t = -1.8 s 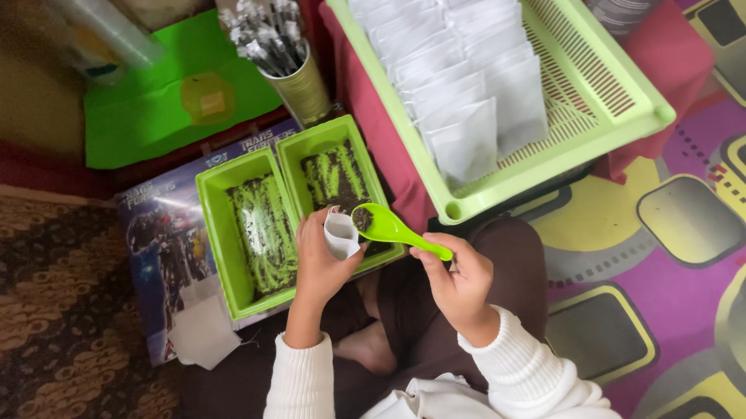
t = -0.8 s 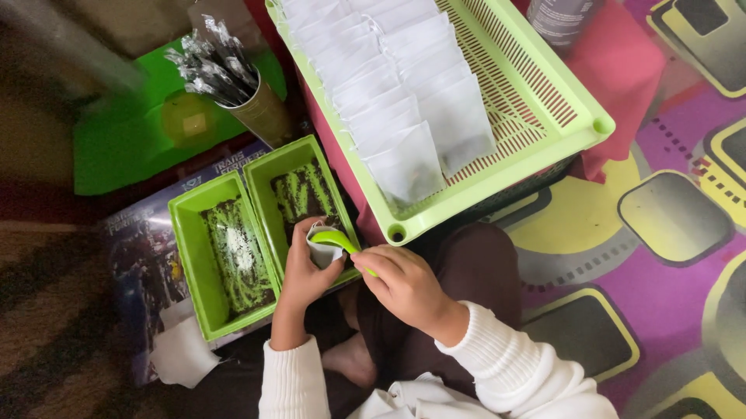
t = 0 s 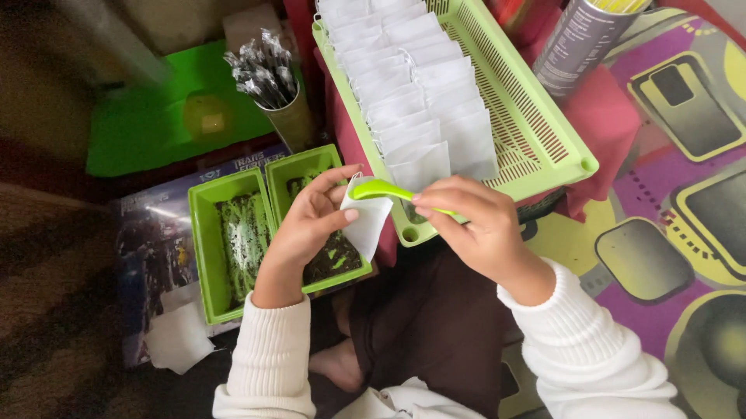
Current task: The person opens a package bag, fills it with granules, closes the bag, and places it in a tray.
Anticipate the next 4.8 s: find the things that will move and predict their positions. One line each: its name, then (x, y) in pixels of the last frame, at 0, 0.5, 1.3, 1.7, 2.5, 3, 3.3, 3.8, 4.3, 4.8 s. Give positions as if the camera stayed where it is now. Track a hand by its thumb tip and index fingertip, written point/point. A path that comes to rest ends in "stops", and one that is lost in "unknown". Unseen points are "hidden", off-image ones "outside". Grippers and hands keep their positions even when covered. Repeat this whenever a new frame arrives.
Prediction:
green plastic spoon: (394, 191) (517, 133) (536, 118) (558, 105) (522, 127) (562, 101) (593, 157) (397, 283) hidden hidden
white drawstring tea bag: (366, 218) (431, 172) (485, 142) (480, 138) (479, 150) (475, 153) (472, 155) (479, 153) (481, 147) (475, 150)
left hand: (357, 216)/(359, 167) (439, 168)/(429, 131) (488, 155)/(480, 121) (469, 154)/(468, 113) (467, 140)/(471, 118) (451, 134)/(456, 133) (449, 123)/(456, 127) (463, 130)/(466, 129) (461, 129)/(467, 126) (474, 130)/(457, 137)
right hand: (419, 205)/(410, 205) (588, 115)/(563, 123) (502, 123)/(506, 125) (521, 129)/(524, 107) (506, 142)/(510, 143) (548, 103)/(545, 96) (596, 160)/(589, 161) (405, 298)/(399, 293) (359, 280)/(350, 271) (346, 280)/(345, 281)

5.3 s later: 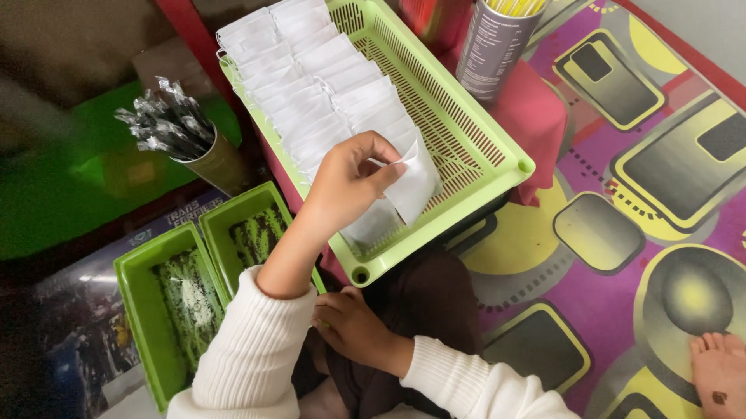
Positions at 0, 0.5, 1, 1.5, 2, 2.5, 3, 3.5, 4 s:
white drawstring tea bag: (411, 183) (420, 199) (419, 206) (416, 194) (421, 185) (417, 178) stops
left hand: (404, 165)/(396, 169) (414, 165)/(415, 170) (408, 184)/(432, 176) (425, 180)/(414, 183) (413, 138)/(414, 133) (390, 103)/(388, 106) (356, 85)/(377, 94) (361, 80)/(370, 69) (367, 76)/(370, 57)
right hand: (314, 320)/(317, 324) (314, 320)/(314, 316) (320, 318)/(319, 310) (377, 345)/(367, 329) (439, 175)/(424, 144) (425, 188)/(422, 107) (415, 195)/(402, 126) (398, 171)/(403, 103) (426, 190)/(427, 120)

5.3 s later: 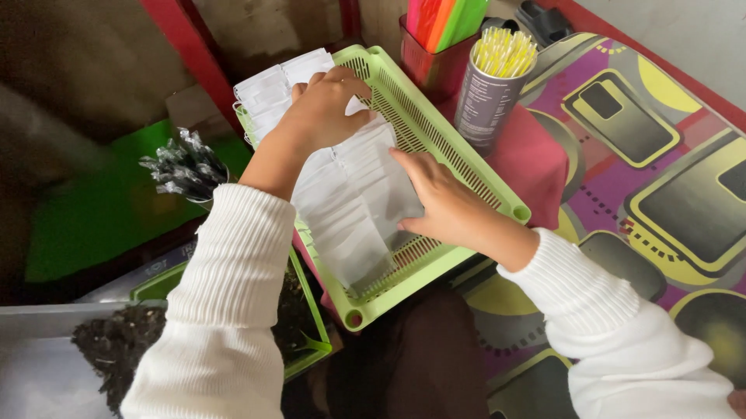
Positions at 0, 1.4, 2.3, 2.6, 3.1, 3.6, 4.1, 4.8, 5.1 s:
white drawstring tea bag: (394, 209) (394, 209) (390, 209) (396, 208) (339, 256) (232, 364) (266, 362) (239, 349) (242, 339)
left hand: (371, 115)/(371, 102) (368, 291)/(301, 216) (361, 289)/(314, 205) (356, 284)/(309, 212) (330, 304)/(285, 247) (228, 357)/(236, 350) (252, 362)/(261, 343) (256, 362)/(238, 319) (246, 337)/(220, 311)
right hand: (400, 227)/(393, 154) (392, 139)/(408, 106) (410, 238)/(414, 166) (410, 221)/(416, 164) (383, 244)/(376, 234) (280, 341)/(262, 339) (296, 386)/(279, 342) (274, 325)/(274, 319) (281, 321)/(283, 315)

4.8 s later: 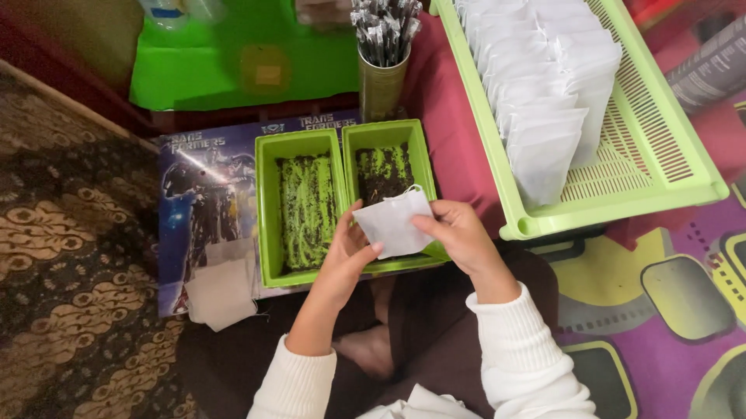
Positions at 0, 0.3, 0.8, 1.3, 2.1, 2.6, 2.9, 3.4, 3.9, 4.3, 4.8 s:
white drawstring tea bag: (394, 225) (389, 218) (382, 217) (382, 226) (387, 226) (382, 226) (380, 203) (381, 198) (379, 202) stops
left hand: (385, 247)/(364, 204) (369, 223)/(345, 191) (377, 220)/(371, 220) (373, 234)/(365, 235) (366, 232)/(380, 222) (371, 237)/(374, 222) (379, 233)/(370, 208) (367, 243)/(376, 210) (365, 256)/(372, 209) stops
right hand: (410, 219)/(407, 215) (410, 219)/(413, 215) (378, 240)/(377, 234) (402, 220)/(391, 228) (417, 242)/(413, 247) (403, 245)/(411, 244) (402, 243)/(408, 245) (408, 247)/(408, 245) (406, 240)/(410, 240) (422, 193)/(412, 190) (434, 240)/(444, 207)

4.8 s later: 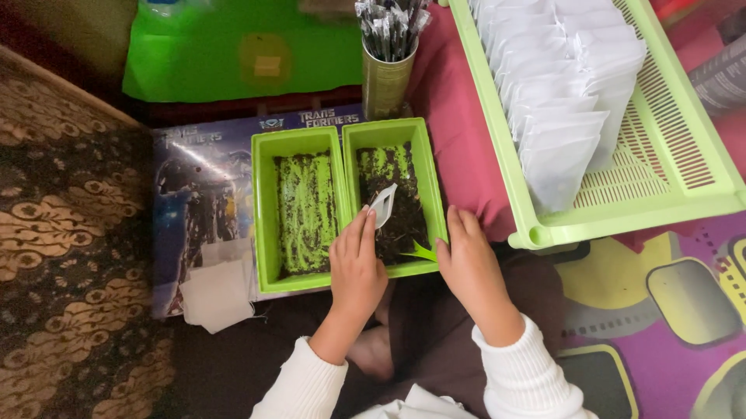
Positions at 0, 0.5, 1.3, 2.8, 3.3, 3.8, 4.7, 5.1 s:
green plastic spoon: (423, 251) (423, 251) (423, 251) (423, 251) (417, 233) (412, 237) (399, 232) (403, 187)
white drawstring tea bag: (381, 206) (380, 205) (371, 192) (369, 179) (371, 181) (357, 185) (361, 203) (361, 201)
left hand: (366, 260)/(373, 212) (368, 261)/(370, 212) (366, 211)/(362, 197) (360, 181)/(368, 172) (360, 190)/(374, 171) (346, 197)/(353, 175) (351, 216)/(353, 194) (352, 215)/(352, 192)
right hand: (440, 242)/(451, 207) (412, 170)/(411, 170) (410, 182)/(406, 170) (397, 276)/(387, 278) (429, 231)/(430, 225) (425, 243)/(422, 237) (409, 248)/(403, 243) (410, 213)/(405, 200)

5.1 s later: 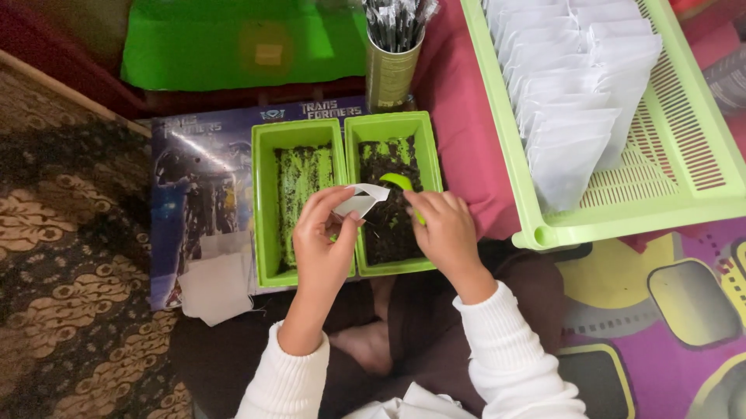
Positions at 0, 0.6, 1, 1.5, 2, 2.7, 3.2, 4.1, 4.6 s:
green plastic spoon: (404, 189) (410, 166) (398, 214) (403, 224) (420, 184) (416, 188) (398, 203) (417, 171) (400, 254)
left hand: (352, 214)/(352, 191) (355, 214)/(355, 192) (344, 209)/(343, 187) (345, 211)/(344, 190) (348, 214)/(346, 192) (348, 216)/(345, 195) (355, 203)/(353, 178) (356, 218)/(358, 193) (363, 220)/(366, 198)
right hand: (411, 212)/(406, 199) (413, 187)/(411, 171) (412, 233)/(406, 227) (423, 245)/(409, 234) (427, 214)/(422, 195) (434, 216)/(426, 199) (428, 224)/(410, 212) (429, 208)/(425, 179) (433, 282)/(410, 260)

